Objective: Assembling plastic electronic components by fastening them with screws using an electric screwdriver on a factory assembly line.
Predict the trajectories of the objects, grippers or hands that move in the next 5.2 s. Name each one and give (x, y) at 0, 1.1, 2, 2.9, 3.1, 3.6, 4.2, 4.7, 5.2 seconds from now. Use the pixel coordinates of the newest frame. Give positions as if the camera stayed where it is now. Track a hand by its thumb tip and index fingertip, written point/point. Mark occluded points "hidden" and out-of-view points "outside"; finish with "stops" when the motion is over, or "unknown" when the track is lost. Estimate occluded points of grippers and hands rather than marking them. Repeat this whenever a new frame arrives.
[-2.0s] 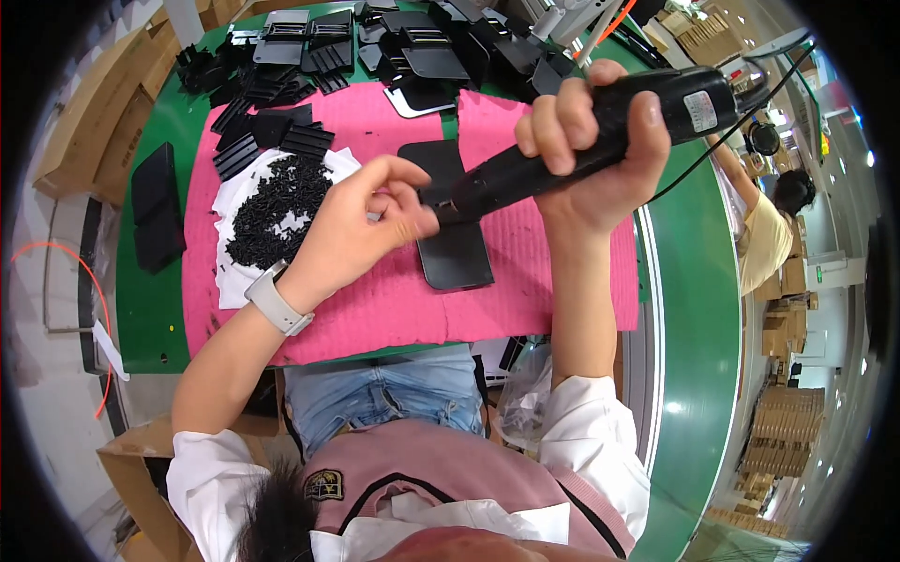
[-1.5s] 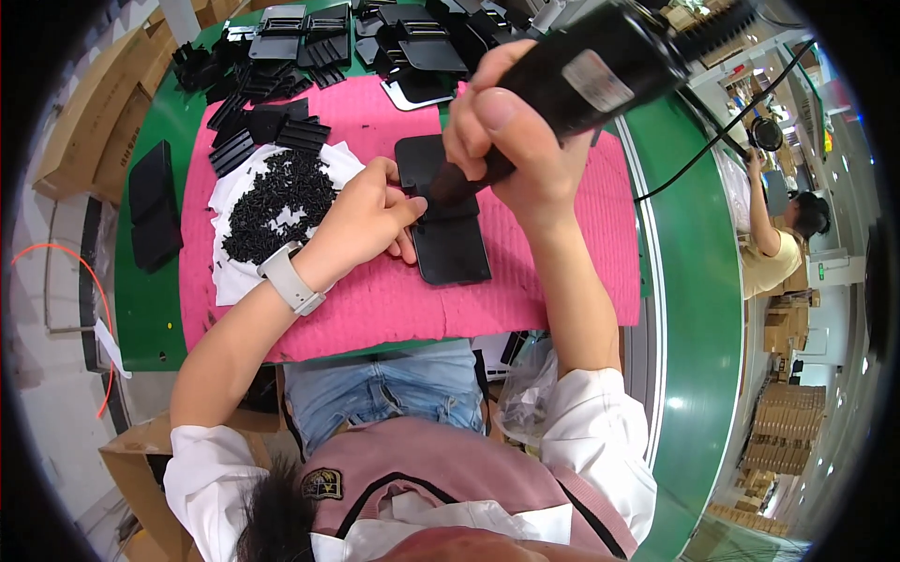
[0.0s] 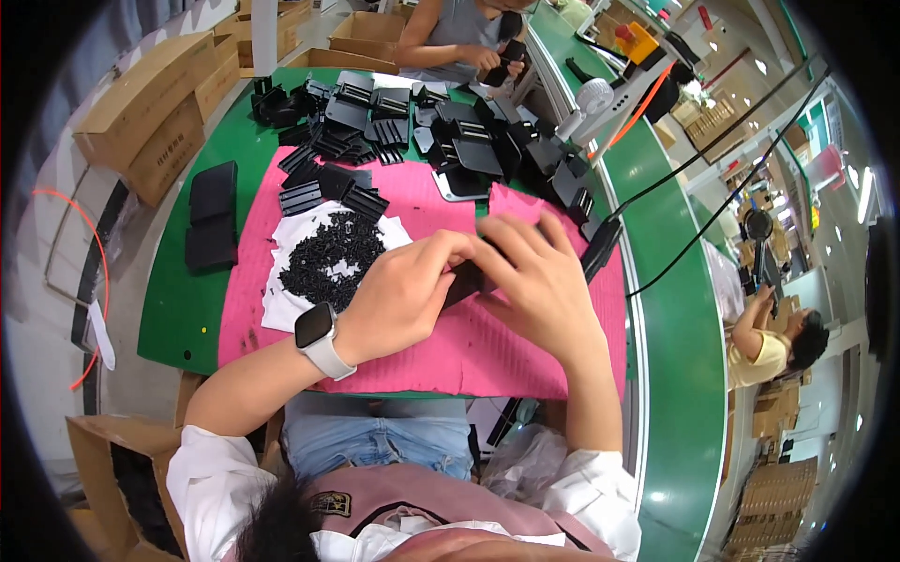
black electric screwdriver: (600, 249) (600, 249) (600, 249) (600, 249) (600, 249) (600, 249) (583, 271) (582, 242) (597, 266)
black hinged plastic stand: (465, 278) (113, 496) hidden hidden hidden hidden hidden hidden hidden
black hinged plastic stand: hidden hidden (334, 193) (339, 210) (344, 209) (454, 264) (453, 287) stops
small black plastic cover plate: hidden hidden hidden (353, 196) (349, 202) (460, 253) (461, 279) stops
left hand: (446, 273)/(459, 241) (91, 496)/(96, 490) (327, 168)/(340, 158) (312, 181)/(334, 174) (324, 188)/(341, 178) (350, 245)/(344, 222) (340, 227)/(331, 227) (381, 214)/(380, 234) (421, 271)/(428, 268)
right hand: (491, 289)/(475, 237) (471, 215)/(471, 198) (370, 257)/(357, 196) (380, 212)/(383, 180) (379, 224)/(378, 199) (475, 275)/(479, 255) (592, 249)/(621, 248) (592, 229)/(579, 196) (700, 278)/(666, 202)

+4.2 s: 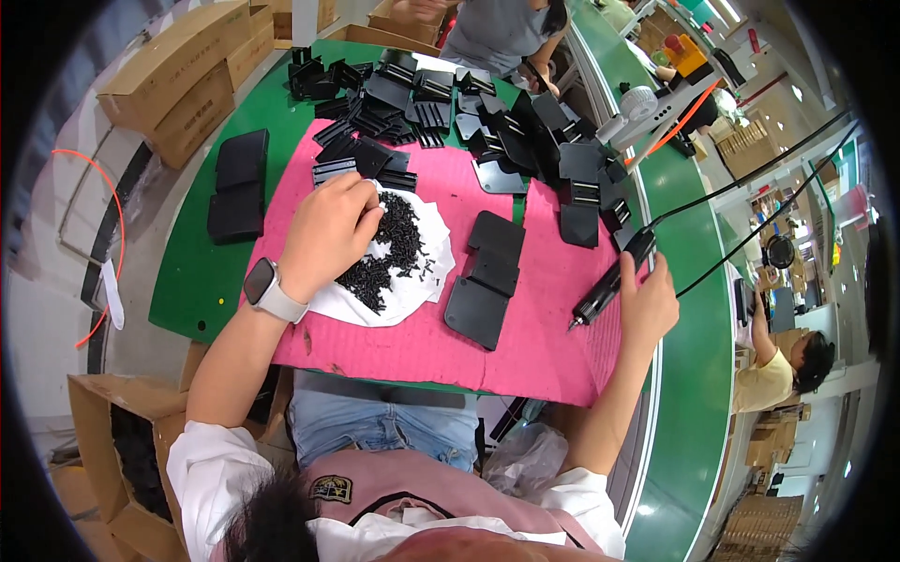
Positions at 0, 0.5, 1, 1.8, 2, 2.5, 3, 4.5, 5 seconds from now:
black electric screwdriver: (615, 278) (621, 249) (644, 281) (655, 256) (657, 255) (647, 250) (668, 270) (630, 236) (596, 224)
left hand: (374, 208)/(364, 208) (419, 200)/(416, 220) (458, 263)/(464, 260) (479, 256)/(466, 226) (481, 263)/(471, 242) (480, 264)/(470, 248) (475, 257)/(469, 236) (473, 239)/(466, 225) (476, 273)/(473, 249)
right hand: (624, 256)/(652, 258) (629, 237)/(619, 201) (737, 306)/(716, 226) (646, 234)/(621, 198) (611, 229)/(599, 205) (588, 223)/(581, 212) (662, 251)/(634, 216) (639, 213)/(609, 178) (583, 206)/(576, 179)

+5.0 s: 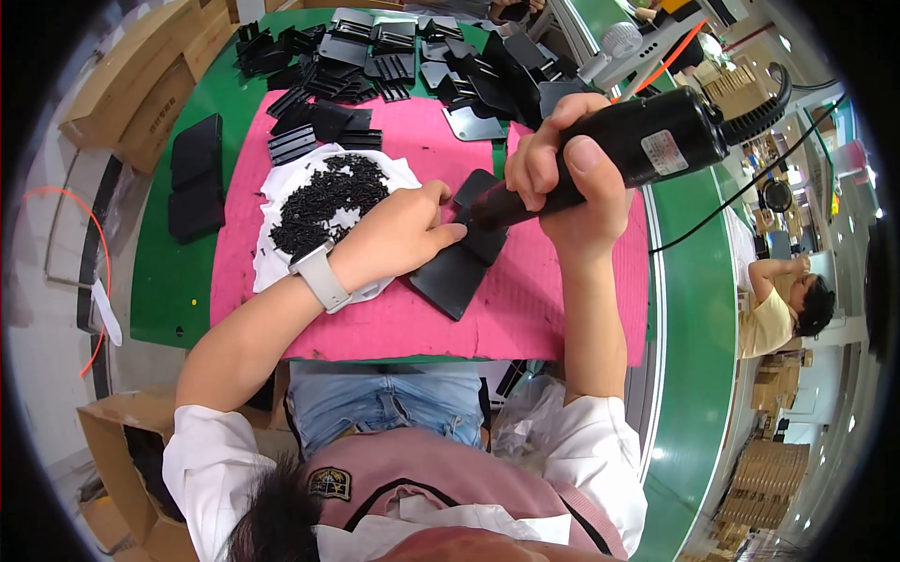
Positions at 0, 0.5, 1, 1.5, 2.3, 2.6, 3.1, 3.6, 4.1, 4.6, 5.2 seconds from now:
black electric screwdriver: (591, 162) (563, 158) (574, 167) (624, 222) stops
black hinged plastic stand: (465, 244) (463, 250) (463, 249) (481, 240) (466, 216) (220, 259) hidden hidden hidden hidden hidden
black hinged plastic stand: hidden hidden hidden hidden hidden hidden (465, 62) (468, 71) (472, 74) (269, 78) (277, 114)
left hand: (456, 229)/(451, 203) (457, 239)/(444, 211) (458, 241)/(441, 213) (466, 253)/(463, 203) (472, 185)/(475, 191) (208, 238)/(214, 236) (123, 486)/(134, 483) (76, 263)/(77, 250) (334, 88)/(342, 89) (250, 71)/(259, 55) (250, 98)/(263, 99)
right hand: (571, 143)/(559, 112) (543, 152)/(530, 136) (523, 169)/(519, 146) (616, 199)/(620, 176) (482, 242)/(481, 204) (553, 282)/(504, 246) (487, 166)/(490, 160) (458, 84)/(494, 51) (464, 82)/(504, 74) (346, 65)/(359, 70) (441, 114)/(454, 95)

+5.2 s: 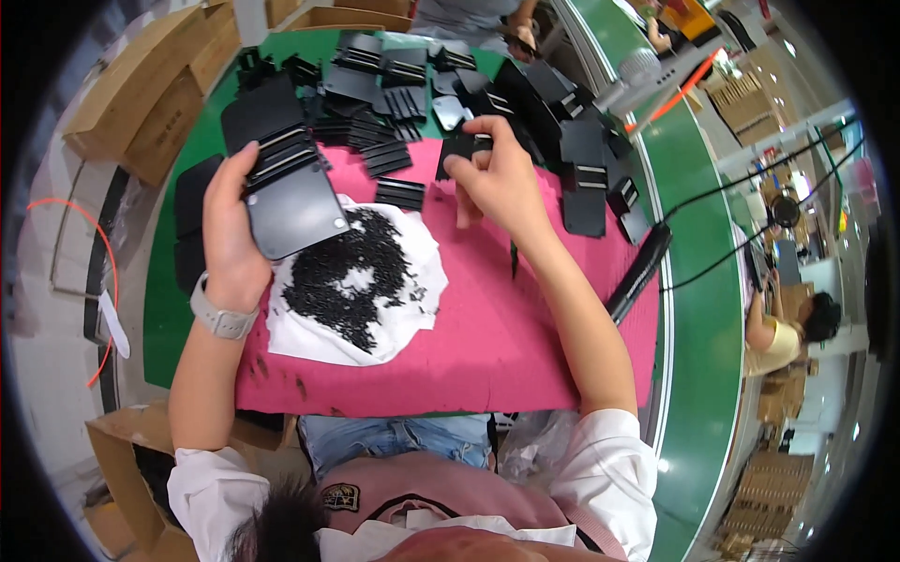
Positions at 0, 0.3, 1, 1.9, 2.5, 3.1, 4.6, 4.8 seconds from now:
black electric screwdriver: (637, 275) (637, 275) (637, 275) (637, 275) (622, 271) (712, 323) (676, 289) (666, 274)
black hinged plastic stand: (283, 166) (333, 196) (397, 240) (487, 297) stops
small black plastic cover plate: (457, 155) (468, 226) (411, 238) (494, 293) stops
left hand: (252, 149)/(266, 151) (293, 171)/(321, 167) (391, 230)/(400, 206) (354, 248)/(347, 236) (360, 225)/(348, 224) (481, 289)/(480, 296) (463, 298)/(456, 263) (471, 287)/(458, 258)
right hand: (455, 164)/(469, 141) (489, 220)/(471, 197) (434, 269)/(429, 236) (523, 311)/(523, 288) (617, 248)/(648, 249) (738, 351)/(738, 226) (704, 274)/(676, 221) (677, 245)/(652, 207)

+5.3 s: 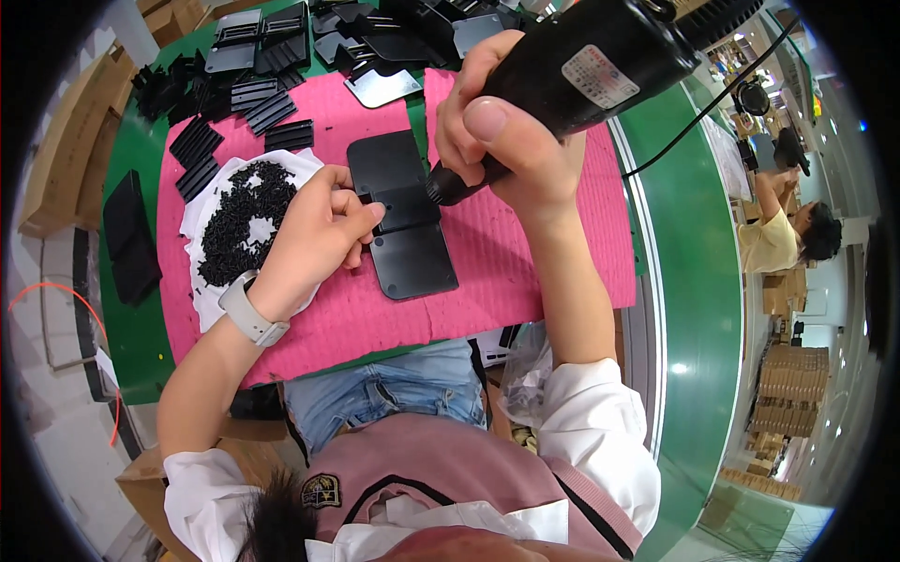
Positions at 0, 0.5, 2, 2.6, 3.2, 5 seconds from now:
black electric screwdriver: (548, 101) (535, 121) (524, 130) (468, 109) (460, 138) (577, 160)
black hinged plastic stand: (401, 214) (401, 215) (397, 233) (398, 244) (397, 250) (161, 530)
small black plastic cover plate: (406, 208) (404, 210) (403, 223) (409, 229) (414, 235) hidden
left hand: (380, 208)/(365, 190) (377, 217)/(362, 197) (373, 234)/(360, 195) (374, 239)/(376, 221) (376, 236)/(379, 224) (158, 545)/(155, 539)
right hand: (465, 105)/(463, 81) (454, 122)/(457, 86) (507, 106)/(458, 52) (378, 122)/(383, 90) (370, 182)/(397, 116) (402, 237)/(403, 229)

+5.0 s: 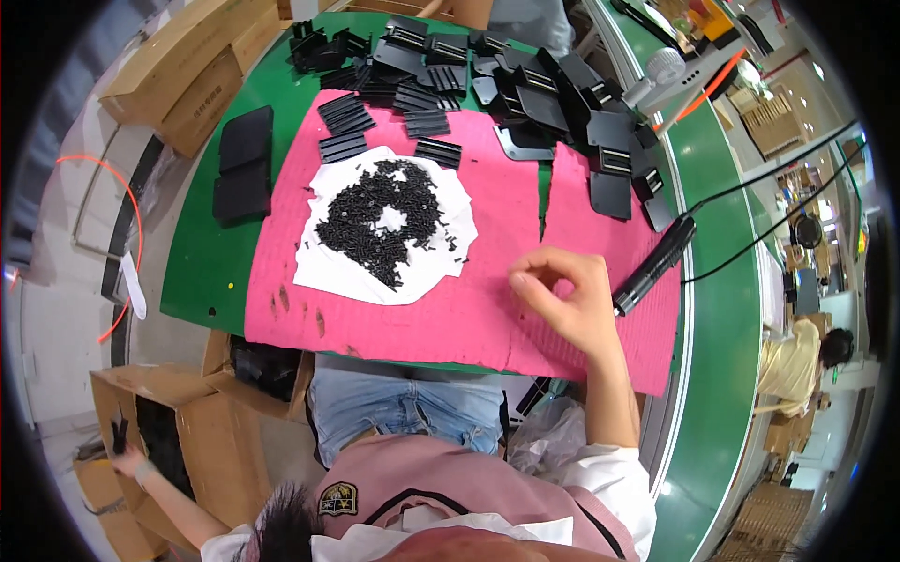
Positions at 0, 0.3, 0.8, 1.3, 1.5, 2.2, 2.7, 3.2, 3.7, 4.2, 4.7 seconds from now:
black electric screwdriver: (654, 266) (654, 266) (654, 266) (654, 266) (654, 266) (654, 266) (654, 266) (654, 266) (654, 266) (654, 266) (645, 245)
black hinged plastic stand: (537, 87) (536, 85) (551, 88) (370, 138) (376, 147) (382, 169) (387, 173) (392, 176) (544, 265) (526, 265) (526, 265)
small black plastic cover plate: (437, 152) (437, 152) (437, 152) (437, 152) (445, 152) (410, 180) (413, 163) (407, 172) (552, 260) (535, 262) (535, 262)
left hand: (109, 445)/(109, 438) (119, 424)/(124, 422) (150, 180)/(152, 164) (351, 141)/(368, 127) (349, 143)/(370, 125) (369, 167)/(383, 145) (374, 168)/(388, 150) (379, 171)/(399, 149) (420, 198)/(425, 190) (410, 201)/(408, 189) (425, 204)/(426, 194)
right hand: (518, 276)/(519, 270) (548, 143)/(544, 102) (568, 103)/(572, 83) (444, 159)/(447, 128) (452, 163)/(458, 139) (427, 207)/(430, 168) (426, 193)/(438, 165) (423, 209)/(422, 178) (562, 284)/(570, 264) (597, 273)/(605, 255) (646, 228)/(652, 222)

